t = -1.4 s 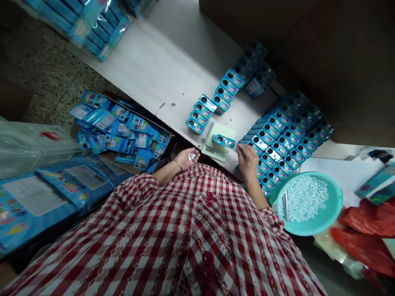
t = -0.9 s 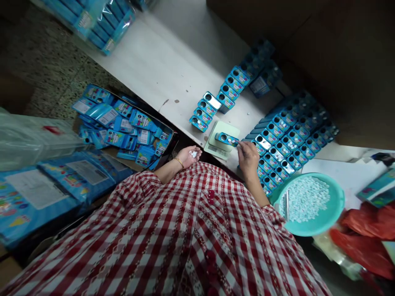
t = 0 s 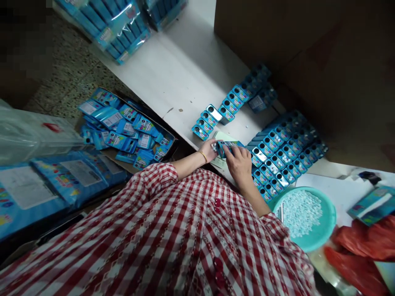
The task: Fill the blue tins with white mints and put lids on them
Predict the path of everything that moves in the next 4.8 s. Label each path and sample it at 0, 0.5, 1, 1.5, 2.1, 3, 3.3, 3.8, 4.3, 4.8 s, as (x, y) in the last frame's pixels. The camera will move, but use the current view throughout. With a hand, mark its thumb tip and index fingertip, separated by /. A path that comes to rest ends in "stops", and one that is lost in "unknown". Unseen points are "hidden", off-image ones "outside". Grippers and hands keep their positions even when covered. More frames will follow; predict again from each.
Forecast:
handful of white mints: (214, 146) (218, 149) (209, 148) (196, 148) (195, 151) (198, 160) (196, 166) (197, 166) (208, 154) (198, 161)
left hand: (215, 139)/(222, 138) (222, 141)/(228, 140) (211, 141)/(214, 142) (197, 141)/(201, 142) (196, 144)/(200, 144) (201, 155)/(206, 154) (199, 159)/(206, 159) (200, 160)/(207, 157) (211, 148)/(217, 146) (202, 154)/(209, 151)
right hand: (227, 157)/(222, 147) (229, 161)/(221, 151) (235, 153)/(237, 148) (246, 135)/(245, 130) (244, 139)/(243, 138) (219, 159)/(215, 154) (200, 170)/(196, 167) (205, 167)/(200, 164) (223, 151)/(219, 150) (205, 165)/(200, 162)

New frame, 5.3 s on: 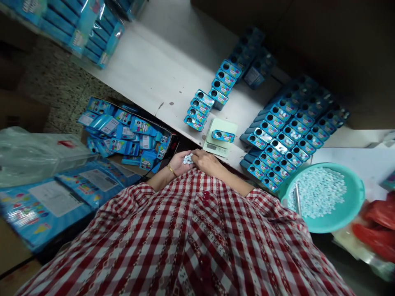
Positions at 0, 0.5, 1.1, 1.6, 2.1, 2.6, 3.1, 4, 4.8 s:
blue mint tin: (223, 136) (223, 136) (218, 136) (236, 113) (251, 81) stops
blue mint tin: (256, 141) (256, 141) (256, 141) (260, 132) (266, 123) (235, 139) (224, 136) (224, 136) (219, 135)
handful of white mints: (188, 160) (194, 156) (194, 152) (187, 150) (185, 149) (192, 152) (192, 157) (191, 160) (205, 144)
left hand: (191, 152)/(193, 151) (196, 150)/(203, 147) (195, 143)/(202, 143) (189, 142)/(192, 143) (187, 141)/(190, 142) (196, 144)/(199, 145) (195, 147)/(200, 146) (196, 152)/(201, 150) (211, 129)/(218, 128)
right hand: (195, 160)/(191, 163) (220, 136)/(215, 137) (216, 143)/(214, 135) (239, 120)/(241, 109) (262, 117)/(259, 113) (241, 145)/(235, 142) (198, 159)/(193, 155) (195, 162)/(190, 160) (218, 149)/(209, 141)

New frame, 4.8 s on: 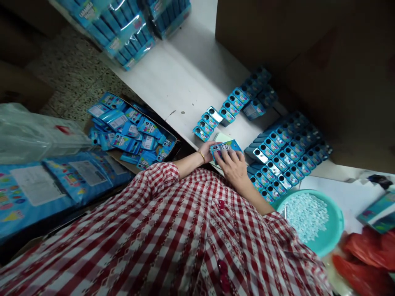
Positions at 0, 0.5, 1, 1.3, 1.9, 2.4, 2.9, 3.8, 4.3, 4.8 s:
blue mint tin: (225, 149) (234, 150) (236, 149) (229, 151) (228, 151) (228, 151) (228, 151) (228, 151) (234, 140) (252, 113)
handful of white mints: (208, 155) (217, 148) (206, 149) (199, 153) (187, 166) (189, 167) (203, 155) (190, 152) stops
left hand: (216, 142)/(222, 142) (220, 143)/(225, 141) (209, 143)/(213, 142) (201, 146)/(204, 146) (193, 158)/(197, 157) (195, 161)/(195, 160) (206, 149)/(213, 149) (191, 145)/(196, 144) stops
right hand: (221, 161)/(214, 153) (230, 159)/(223, 150) (235, 153)/(240, 148) (229, 157)/(237, 148) (193, 165)/(190, 164) (195, 166)/(192, 166) (225, 151)/(222, 151) (233, 155)/(242, 144) (236, 144)/(238, 137) (257, 146)/(256, 142)

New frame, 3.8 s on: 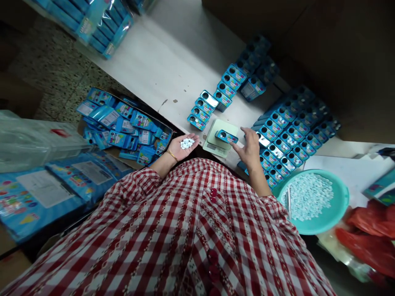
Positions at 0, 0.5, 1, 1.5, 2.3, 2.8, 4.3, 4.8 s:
blue mint tin: (226, 137) (232, 125) (251, 93) stops
blue mint tin: (263, 139) (263, 139) (265, 133) (231, 136) (224, 137) stops
handful of white mints: (187, 143) (185, 141) (187, 142) (193, 147) (187, 148) (198, 150) (191, 143) (190, 145)
left hand: (187, 136)/(192, 134) (186, 134)/(190, 132) (188, 135)/(193, 132) (195, 140)/(201, 138) (188, 141)/(194, 138) (201, 141)/(209, 138) (193, 136)/(199, 133) (192, 138)/(197, 135)
right hand: (232, 142)/(241, 129) (234, 129)/(236, 122) (257, 130)/(257, 125) (236, 141)/(232, 139) (237, 146)/(244, 137) (202, 156)/(200, 146) (239, 139)/(240, 138) (227, 139)/(223, 139)

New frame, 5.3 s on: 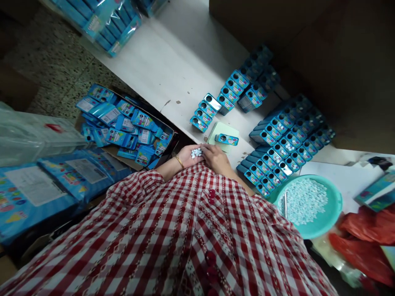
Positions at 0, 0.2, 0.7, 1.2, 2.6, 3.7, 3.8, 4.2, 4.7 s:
blue mint tin: (226, 140) (226, 140) (226, 140) (226, 140) (246, 111) (249, 107) stops
handful of white mints: (196, 153) (190, 157) (188, 156) (196, 151) (191, 144) (196, 151) (193, 153) (186, 157) (197, 150)
left hand: (200, 146)/(205, 144) (195, 149)/(198, 149) (193, 149)/(196, 148) (199, 144)/(206, 142) (194, 139)/(200, 135) (198, 142)/(207, 141) (197, 143)/(206, 142) (192, 148)/(196, 147) (201, 143)/(210, 142)
right hand: (206, 153)/(200, 149) (197, 157)/(193, 155) (193, 157)/(190, 157) (225, 141)/(222, 138) (245, 117)/(248, 109) (204, 153)/(200, 147) (197, 154)/(192, 151) (192, 156)/(188, 155) (222, 143)/(219, 140)

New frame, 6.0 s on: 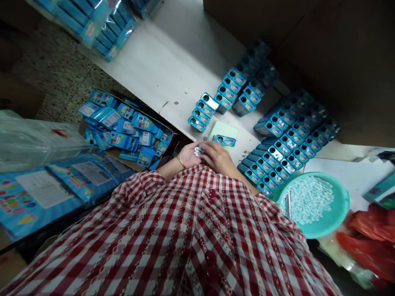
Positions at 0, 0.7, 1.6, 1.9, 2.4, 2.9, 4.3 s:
left hand: (199, 141)/(209, 139) (202, 140)/(210, 139) (199, 147)/(206, 145) (201, 143)/(207, 143) (191, 149)/(200, 148) (193, 149)/(197, 150) (199, 144)/(209, 142)
right hand: (205, 154)/(201, 146) (223, 141)/(218, 138) (205, 154)/(202, 155) (221, 140)/(218, 140) (190, 159)/(188, 161) (193, 158)/(190, 158) (199, 153)/(196, 151)

